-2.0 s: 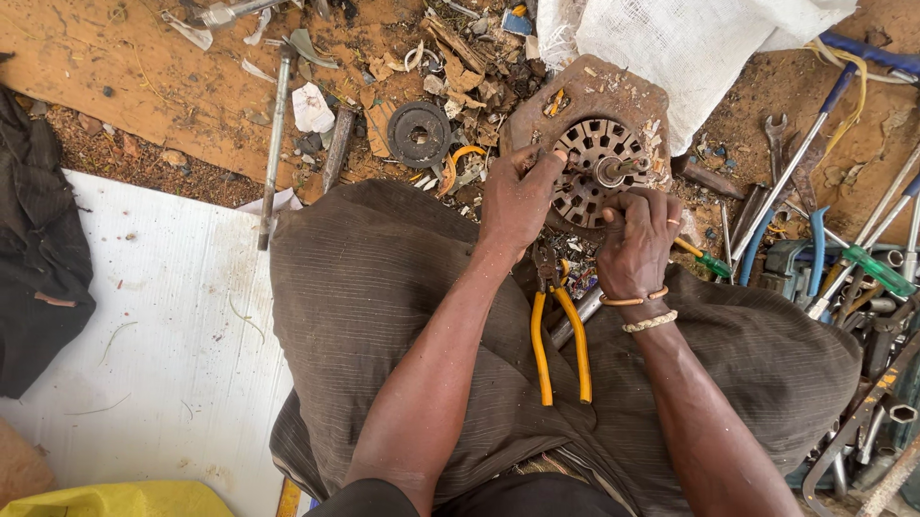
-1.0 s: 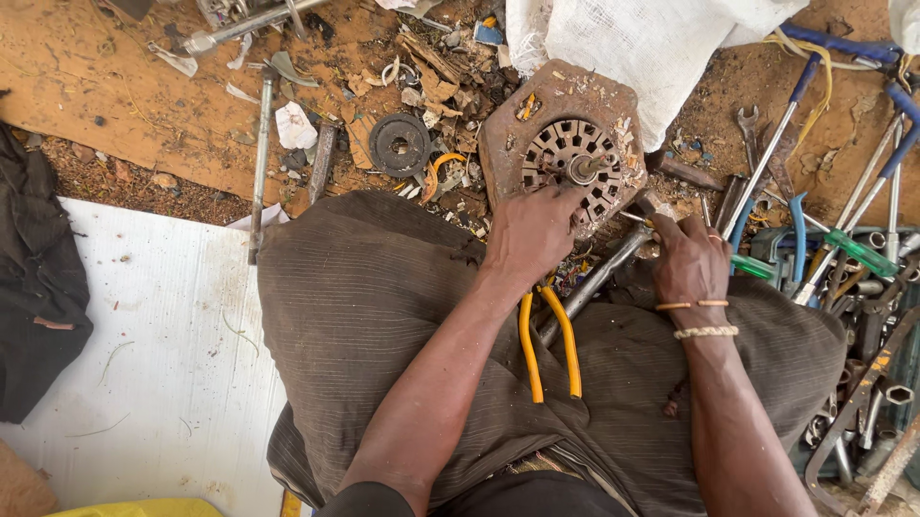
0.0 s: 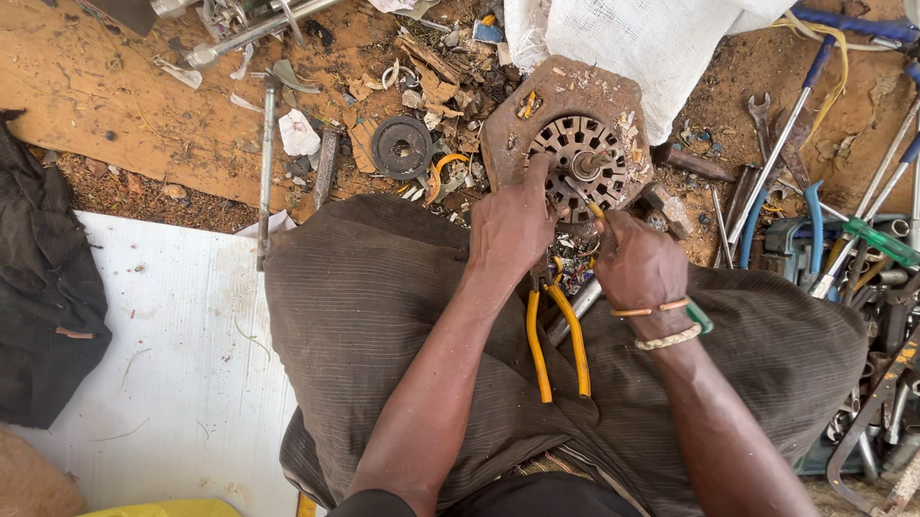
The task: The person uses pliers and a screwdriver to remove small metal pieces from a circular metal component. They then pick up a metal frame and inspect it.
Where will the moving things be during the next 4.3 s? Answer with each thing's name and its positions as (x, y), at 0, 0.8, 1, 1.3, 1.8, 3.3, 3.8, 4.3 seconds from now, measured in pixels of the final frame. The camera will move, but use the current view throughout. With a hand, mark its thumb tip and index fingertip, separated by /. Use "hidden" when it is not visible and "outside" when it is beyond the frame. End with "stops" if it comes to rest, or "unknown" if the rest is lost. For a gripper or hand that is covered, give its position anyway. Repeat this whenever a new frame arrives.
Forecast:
screwdriver with green handle and yellow shaft: (635, 253) (720, 229) (685, 233) (682, 232) (688, 231) (691, 240) stops
left hand: (555, 210)/(540, 161) (567, 210)/(565, 199) (565, 221)/(562, 202) (565, 212)/(566, 199) (544, 162)/(540, 169) (526, 157)/(519, 160) (541, 169)/(563, 209) (714, 421)/(718, 318)
right hand: (611, 227)/(607, 223) (683, 212)/(685, 202) (666, 229)/(670, 220) (679, 236)/(677, 217) (687, 212)/(695, 196) (585, 191)/(597, 185) (619, 255)/(602, 242) (700, 352)/(676, 322)

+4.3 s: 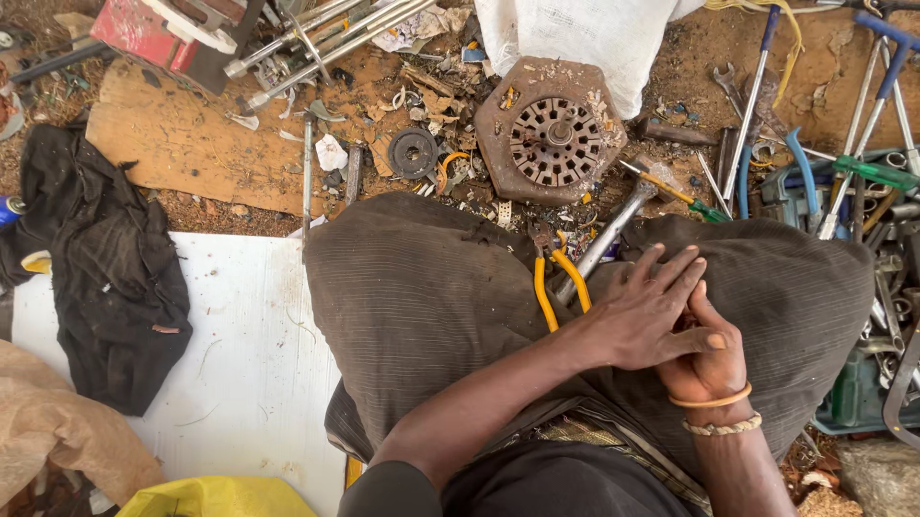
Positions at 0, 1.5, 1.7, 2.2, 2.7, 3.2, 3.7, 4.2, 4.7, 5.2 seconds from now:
round slotted metal stator with shaft: (556, 142) (556, 142) (556, 142) (556, 142) (558, 141) (545, 137) (551, 130) (593, 107) (563, 106) (552, 141)
left hand: (719, 346)/(712, 256) (726, 393)/(751, 351) (711, 354)/(734, 314) (498, 114)/(488, 97) (536, 157)/(524, 128) (500, 116)/(495, 104) (556, 189)/(552, 87) (598, 168)/(598, 132) (575, 141)/(547, 82) (587, 202)/(569, 111)
right hand: (703, 292)/(677, 270) (721, 333)/(704, 323) outside outside/(908, 462) (881, 339)/(882, 336) (569, 124)/(571, 113) (623, 120)/(617, 115) (618, 134)/(649, 96) (581, 152)/(593, 130) (750, 171)/(749, 167)

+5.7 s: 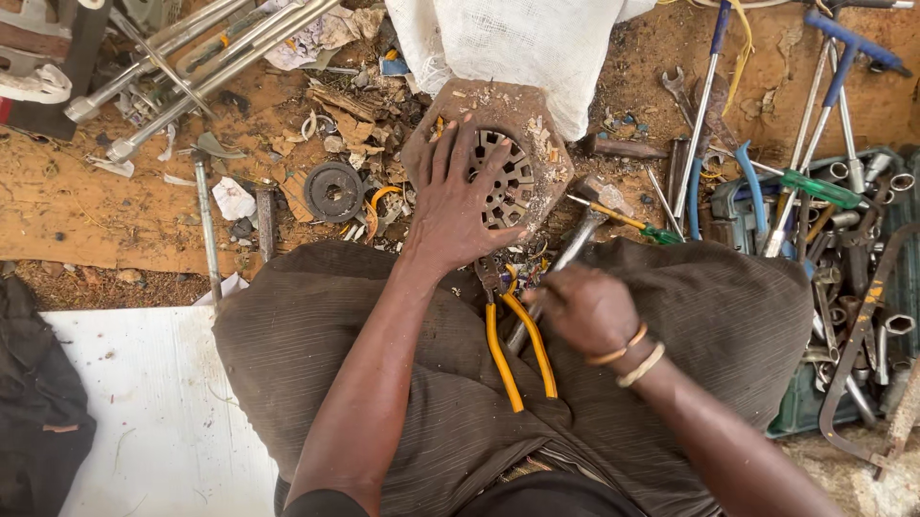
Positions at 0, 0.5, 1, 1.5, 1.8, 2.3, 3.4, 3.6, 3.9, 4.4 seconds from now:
round slotted metal stator with shaft: (490, 180) (483, 177) (489, 176) (488, 175) (490, 169) (491, 170) (497, 172) (511, 176) stops
blue-handled rusty metal snips: (720, 158) (720, 158) (767, 153) (651, 215) (627, 205) (631, 190) (614, 196) (629, 210) (642, 202) (649, 199)
left hand: (522, 241)/(506, 144) (528, 234)/(511, 160) (526, 226)/(502, 140) (530, 237)/(503, 137) (532, 235)/(493, 131) (531, 232)/(495, 131) (528, 228)/(507, 137) (534, 234)/(519, 144) (540, 236)/(523, 139) (540, 235)/(526, 141)
right hand: (527, 296)/(543, 283) (717, 200)/(737, 201) (776, 178)/(781, 175) (685, 253)/(677, 218) (666, 256)/(637, 218) (668, 259)/(632, 210) (647, 218)/(646, 195) (653, 239)/(646, 191) (660, 224)/(652, 189) (660, 230)/(675, 212)

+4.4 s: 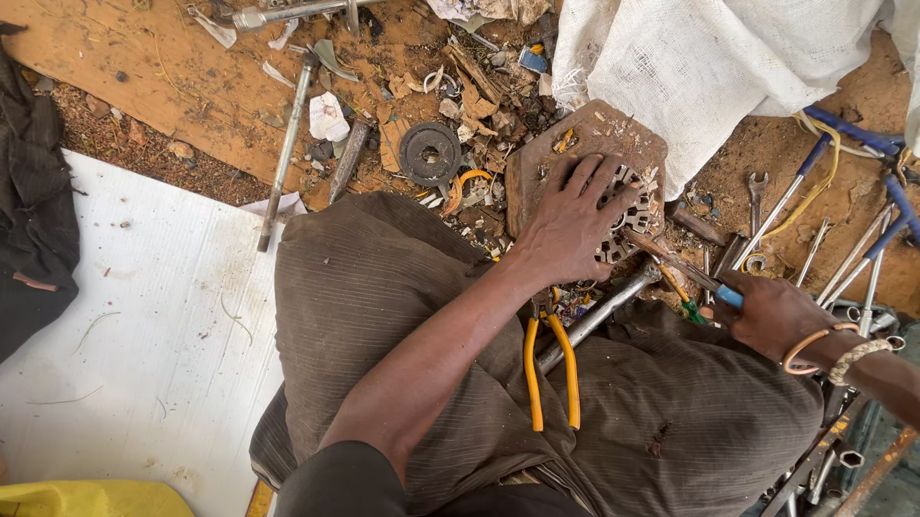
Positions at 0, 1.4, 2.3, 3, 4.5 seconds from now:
right hand: (702, 310)/(713, 298) (700, 313)/(713, 286) (733, 324)/(725, 312) (720, 300)/(724, 279) (684, 310)/(695, 288)

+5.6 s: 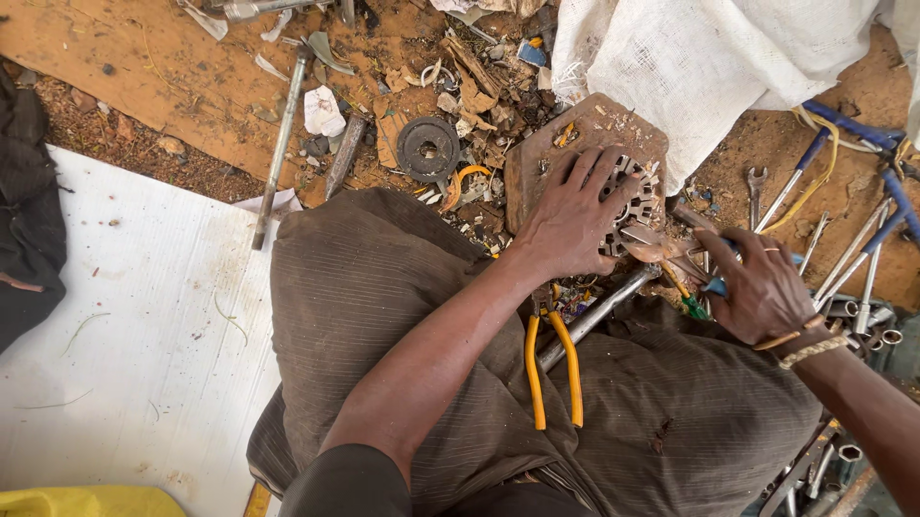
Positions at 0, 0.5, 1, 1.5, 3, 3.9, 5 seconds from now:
round slotted metal stator with shaft: (612, 205) (608, 206) (592, 214) (596, 212) (596, 206) (598, 206) (589, 205)
screwdriver with green handle and yellow shaft: (680, 287) (668, 275) (723, 302) (737, 357) (671, 265) (669, 255) (672, 265)
blue-handled rusty metal snips: (700, 261) (732, 224) stops
left hand: (612, 269)/(631, 177) (614, 272)/(629, 166) (593, 174)/(588, 163) (558, 258)/(567, 243) (586, 271)/(606, 181) (591, 259)/(618, 175) (612, 378)/(627, 308)
right hand: (712, 291)/(703, 234) (661, 283)/(678, 242) (705, 303)/(692, 279) (712, 355)/(690, 328) (670, 274)/(660, 257) (668, 267)/(658, 247) (650, 341)/(621, 319)

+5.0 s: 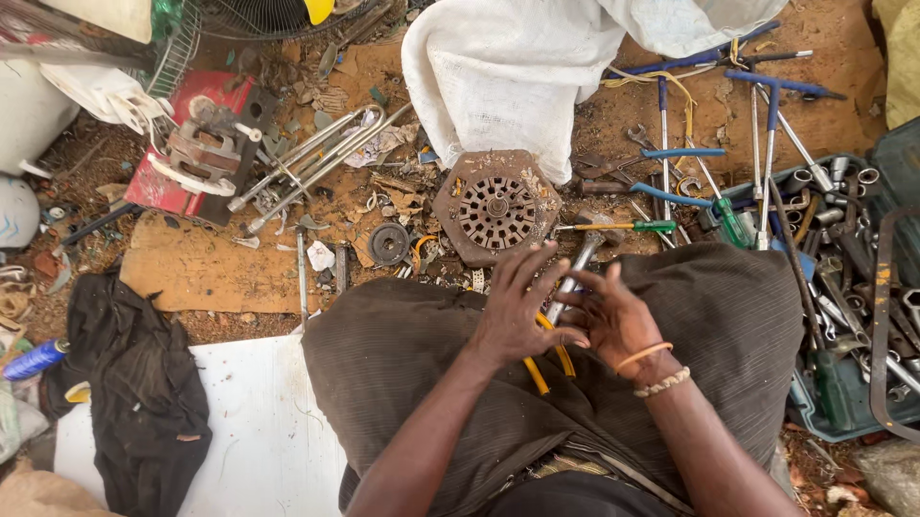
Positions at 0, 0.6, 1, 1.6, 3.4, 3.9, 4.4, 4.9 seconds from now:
round slotted metal stator with shaft: (497, 213) (497, 213) (496, 210) hidden outside outside hidden hidden
left hand: (570, 322)/(545, 264) (479, 235)/(458, 218) (505, 196)/(496, 184) (580, 328)/(573, 289) outside/(393, 514) outside (510, 315)/(507, 312) (534, 325)/(525, 324)
right hand: (589, 280)/(571, 279) outside (894, 433)/(908, 434) (513, 284)/(519, 251) unknown

